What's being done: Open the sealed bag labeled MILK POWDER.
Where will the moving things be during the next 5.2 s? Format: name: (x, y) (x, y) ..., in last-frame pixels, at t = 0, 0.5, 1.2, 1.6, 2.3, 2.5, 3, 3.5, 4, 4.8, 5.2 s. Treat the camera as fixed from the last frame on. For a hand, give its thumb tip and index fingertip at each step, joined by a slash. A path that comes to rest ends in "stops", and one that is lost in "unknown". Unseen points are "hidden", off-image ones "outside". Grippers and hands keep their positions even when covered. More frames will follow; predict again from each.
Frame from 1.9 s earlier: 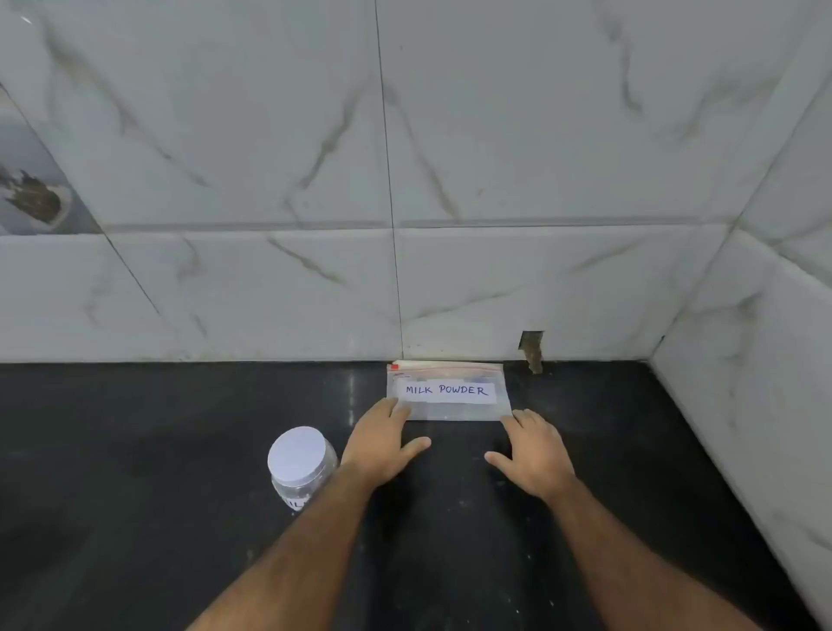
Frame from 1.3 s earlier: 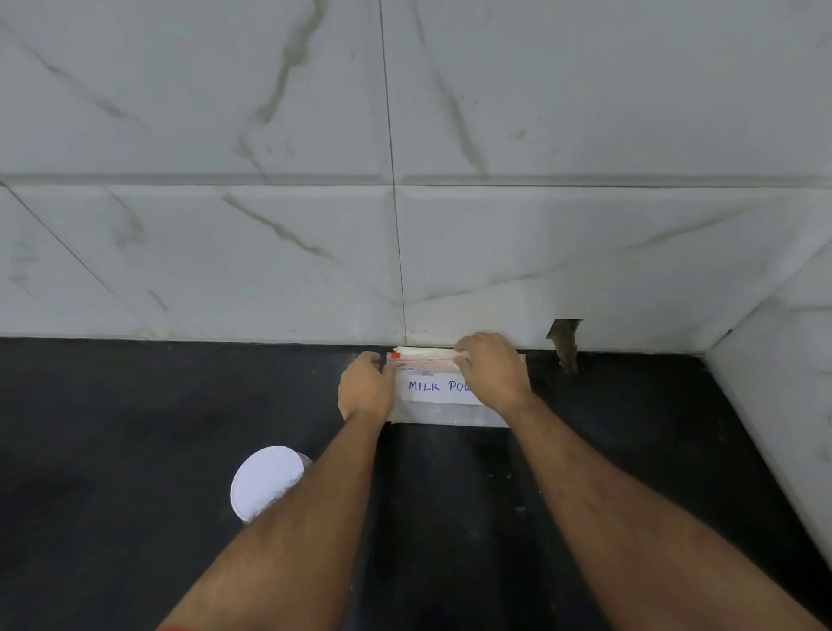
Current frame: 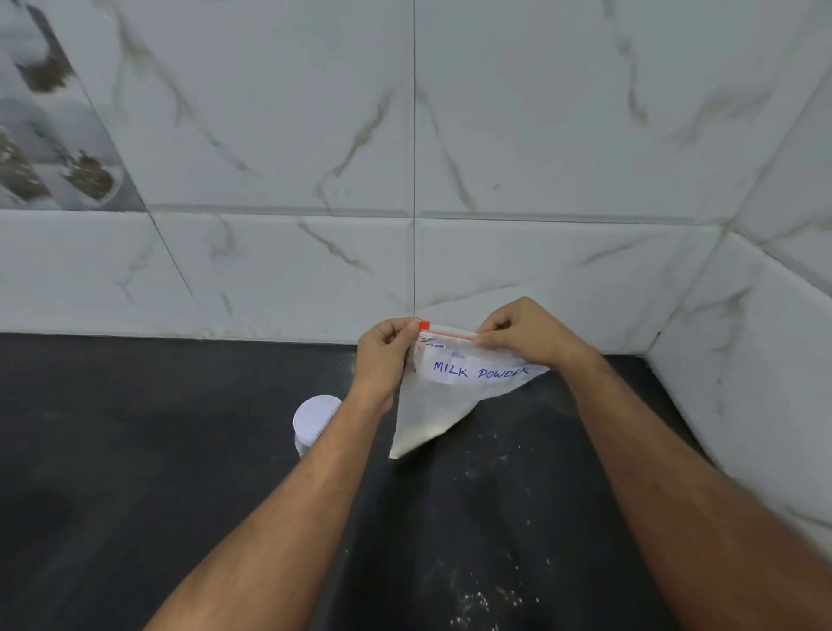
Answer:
clear zip bag labeled MILK POWDER: (452, 388) (488, 488) (482, 485) (480, 485) (482, 483) (482, 481) (479, 478) (469, 468) (455, 441) (467, 427) (461, 427)
left hand: (416, 325)/(426, 328) (415, 381)/(426, 389) (423, 374)/(430, 380) (419, 375)/(426, 380) (412, 371)/(418, 381) (407, 373)/(414, 380) (398, 371)/(406, 379) (389, 368)/(394, 382) (373, 348)/(381, 358) (426, 374)/(427, 393) (428, 388)/(432, 399)
right hand: (476, 343)/(478, 346) (477, 396)/(481, 400) (429, 374)/(432, 378) (430, 375)/(434, 384) (457, 378)/(458, 387) (468, 381)/(469, 391) (497, 381)/(497, 391) (542, 387)/(543, 399) (550, 373)/(556, 388) (504, 413)/(496, 416) (477, 403)/(489, 412)

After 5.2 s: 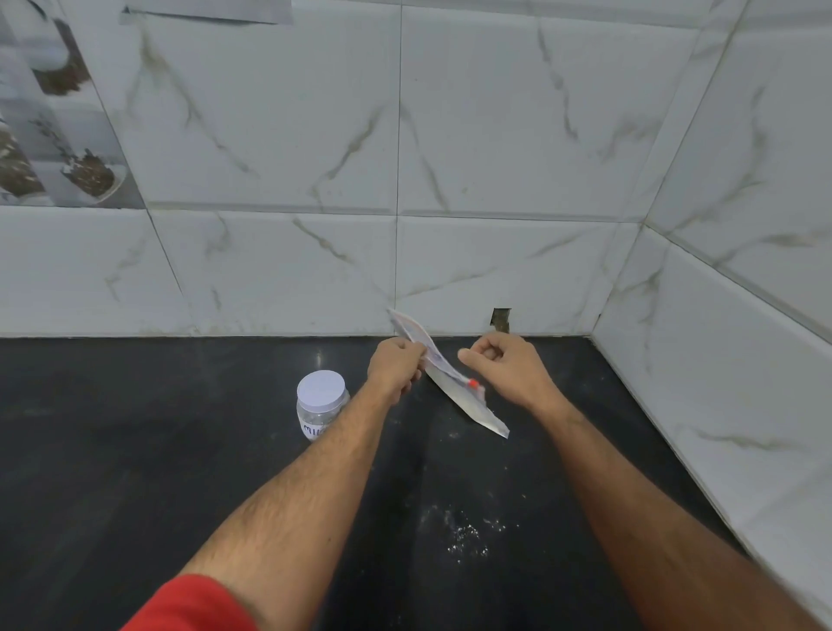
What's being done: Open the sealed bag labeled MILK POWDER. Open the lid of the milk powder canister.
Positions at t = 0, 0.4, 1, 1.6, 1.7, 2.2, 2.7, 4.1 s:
clear zip bag labeled MILK POWDER: (450, 379) (456, 372) (458, 358) (479, 331) (476, 342) (475, 344) (407, 390) (407, 390)
clear labeled canister: (321, 415) (321, 415) (321, 415) (321, 415) (321, 415) (321, 415) (321, 415) (338, 417)
left hand: (419, 352)/(424, 360) (426, 352)/(422, 355) (405, 310)/(398, 322) (439, 292)/(429, 302) (445, 309)/(433, 320) (452, 305)/(435, 328) (388, 330)/(391, 323) (334, 381)/(332, 362)
right hand: (464, 353)/(473, 362) (467, 341)/(471, 336) (506, 306)/(497, 310) (518, 299)/(515, 308) (511, 318)/(508, 326) (491, 298)/(510, 306) (408, 312)/(401, 303) (328, 432)/(349, 393)

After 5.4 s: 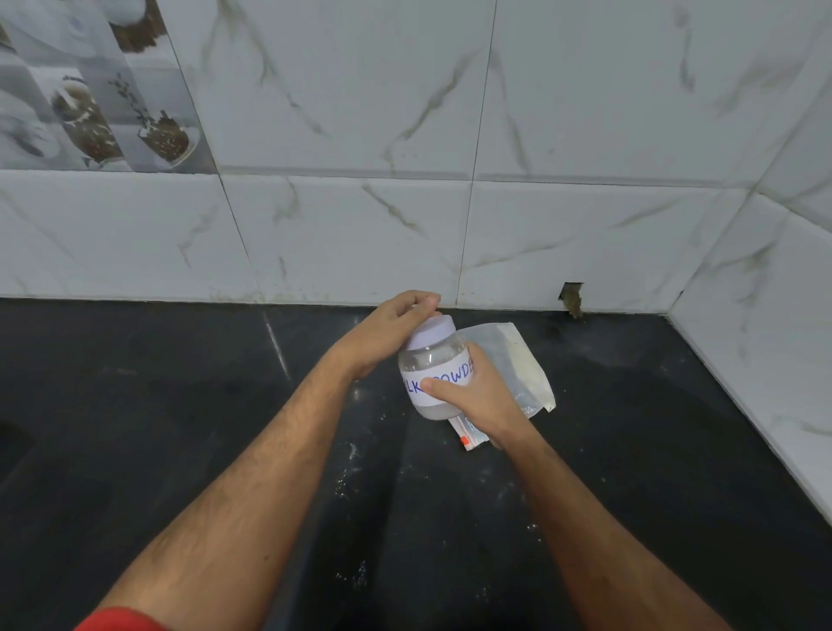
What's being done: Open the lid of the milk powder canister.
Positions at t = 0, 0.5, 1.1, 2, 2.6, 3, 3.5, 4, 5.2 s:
clear labeled canister: (437, 376) (435, 388) (441, 396) (445, 392) (444, 393) (442, 397) (438, 399) (443, 411) (409, 426)
round white canister lid: (429, 330) (428, 343) (434, 349) (439, 348) (440, 343) (434, 351) (417, 368) (359, 402) (324, 434)
left hand: (436, 303)/(442, 300) (440, 338)/(440, 308) (434, 364)/(422, 312) (455, 353)/(440, 303) (462, 355)/(448, 300) (456, 369)/(444, 326) (443, 342)/(425, 363) (363, 398)/(367, 395) (367, 414)/(372, 407)
right hand: (418, 381)/(440, 346) (413, 401)/(445, 351) (420, 406)/(456, 356) (423, 405)/(459, 356) (421, 407)/(455, 355) (419, 418)/(452, 361) (413, 431)/(447, 368) (422, 437)/(458, 380) (396, 454)/(424, 403)

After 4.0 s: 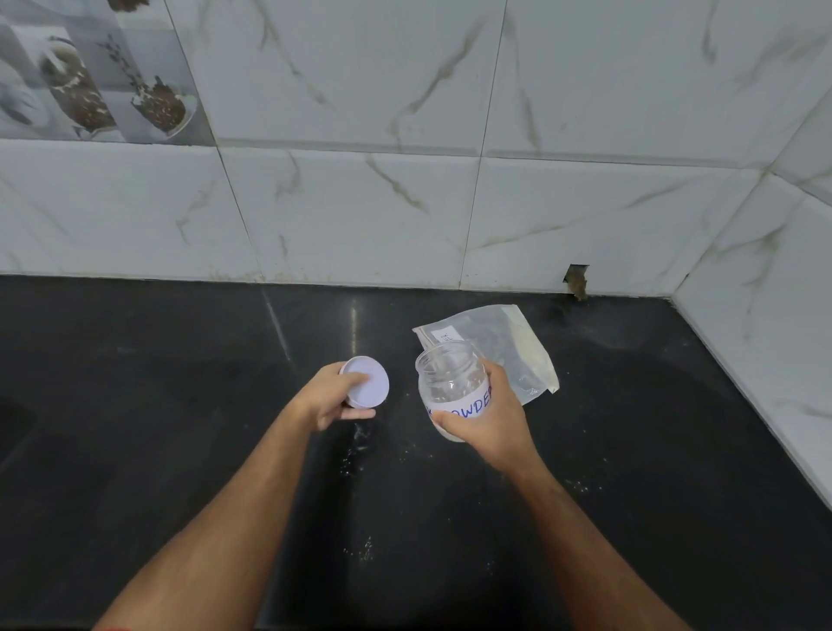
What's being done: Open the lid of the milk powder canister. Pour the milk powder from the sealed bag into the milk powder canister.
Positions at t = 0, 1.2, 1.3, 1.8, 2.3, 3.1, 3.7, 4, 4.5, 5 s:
clear zip bag labeled MILK POWDER: (498, 354) (498, 354) (498, 354) (498, 354) (492, 357) (492, 332) (528, 347) (533, 348) (544, 351) (542, 366)
clear labeled canister: (454, 390) (415, 406) (400, 404) (387, 411) (418, 403) stops
round white canister lid: (364, 383) (328, 413) stops
left hand: (368, 379)/(372, 375) (373, 394)/(377, 387) (374, 397)/(384, 389) (360, 413)/(374, 393) (391, 345)/(396, 333) (463, 309)/(458, 304) (538, 299)/(540, 293) (521, 290)/(524, 291) (549, 305)/(547, 273) (546, 310)/(554, 303)
right hand: (430, 417)/(466, 361) (402, 433)/(430, 383) (391, 434)/(416, 378) (385, 446)/(402, 384) (448, 378)/(463, 370) (522, 324)/(516, 325) (578, 302)/(576, 300) (626, 304)/(611, 302) (617, 298)/(593, 296) (613, 313)/(590, 308)

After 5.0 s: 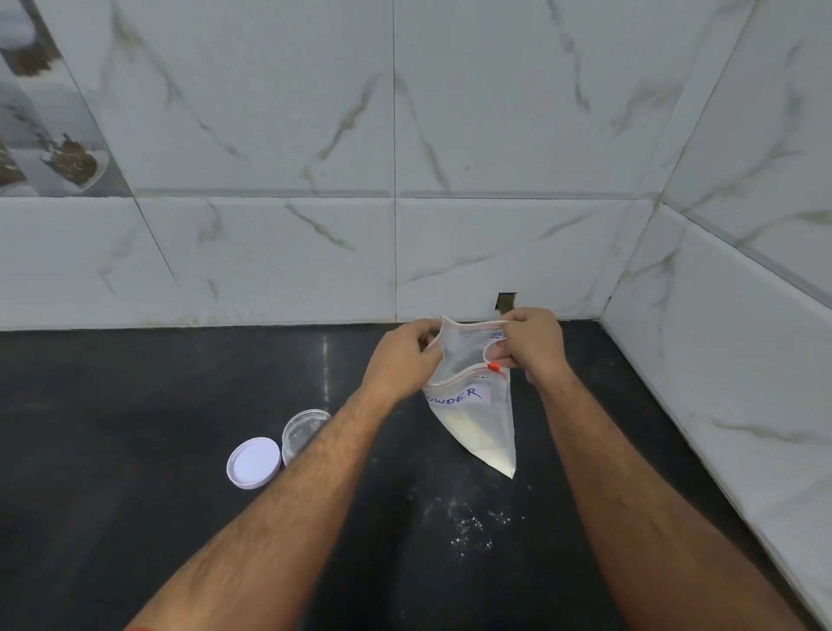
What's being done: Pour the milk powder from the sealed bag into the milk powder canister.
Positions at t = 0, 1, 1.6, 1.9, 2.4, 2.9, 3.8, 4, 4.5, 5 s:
clear zip bag labeled MILK POWDER: (473, 394) (447, 389) (434, 345) (427, 353) (411, 334) (434, 327) (435, 335) (436, 337) (437, 341) (454, 307)
left hand: (443, 342)/(454, 334) (430, 338)/(429, 349) (408, 277)/(420, 281) (397, 268)/(406, 266) (368, 255)/(368, 267) (362, 304)/(368, 297) (370, 308)/(376, 308) (365, 308)/(371, 306) (412, 286)/(420, 293) (441, 263)/(445, 268)
right hand: (515, 341)/(494, 337) (488, 350)/(490, 349) (505, 357)/(505, 359) (496, 336)/(469, 348) (474, 344)/(474, 349) (497, 296)/(499, 299) (496, 301)/(497, 301) (505, 304)/(510, 295) (521, 323)/(528, 313) (476, 360)/(442, 399)

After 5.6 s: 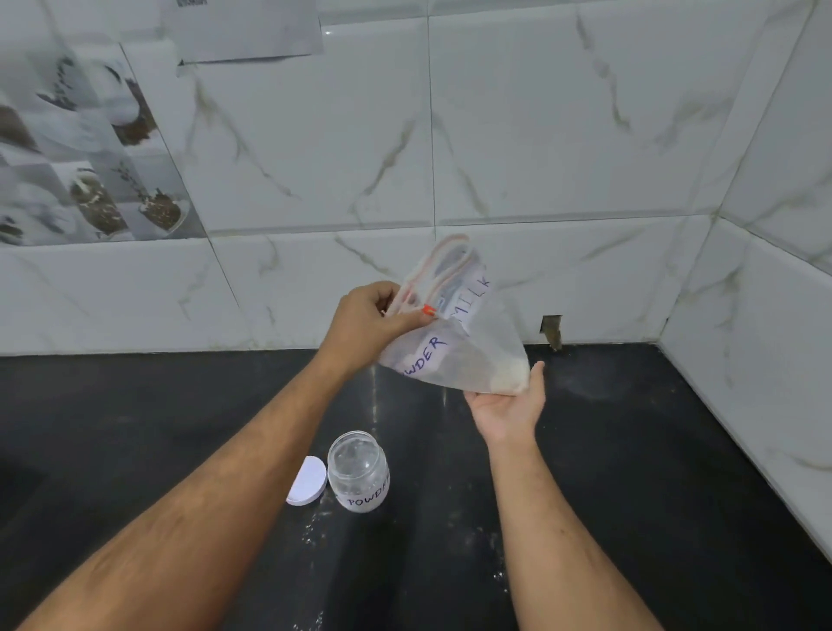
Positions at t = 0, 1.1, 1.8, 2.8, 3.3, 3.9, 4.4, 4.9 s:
clear zip bag labeled MILK POWDER: (459, 329) (399, 380) (379, 388) (371, 394) (365, 392) (354, 390) (324, 386) (351, 390)
left hand: (432, 313)/(406, 318) (344, 422)/(341, 412) (336, 442)/(330, 449) (341, 449)/(336, 457) (343, 447)/(333, 461) (342, 447)/(340, 454) stops
right hand: (535, 360)/(494, 341) (472, 342)/(463, 342) (426, 332)/(422, 332) (478, 328)/(434, 323) (452, 329)/(433, 312) (393, 335)/(369, 335) (327, 334)/(317, 326) (430, 371)/(379, 374)

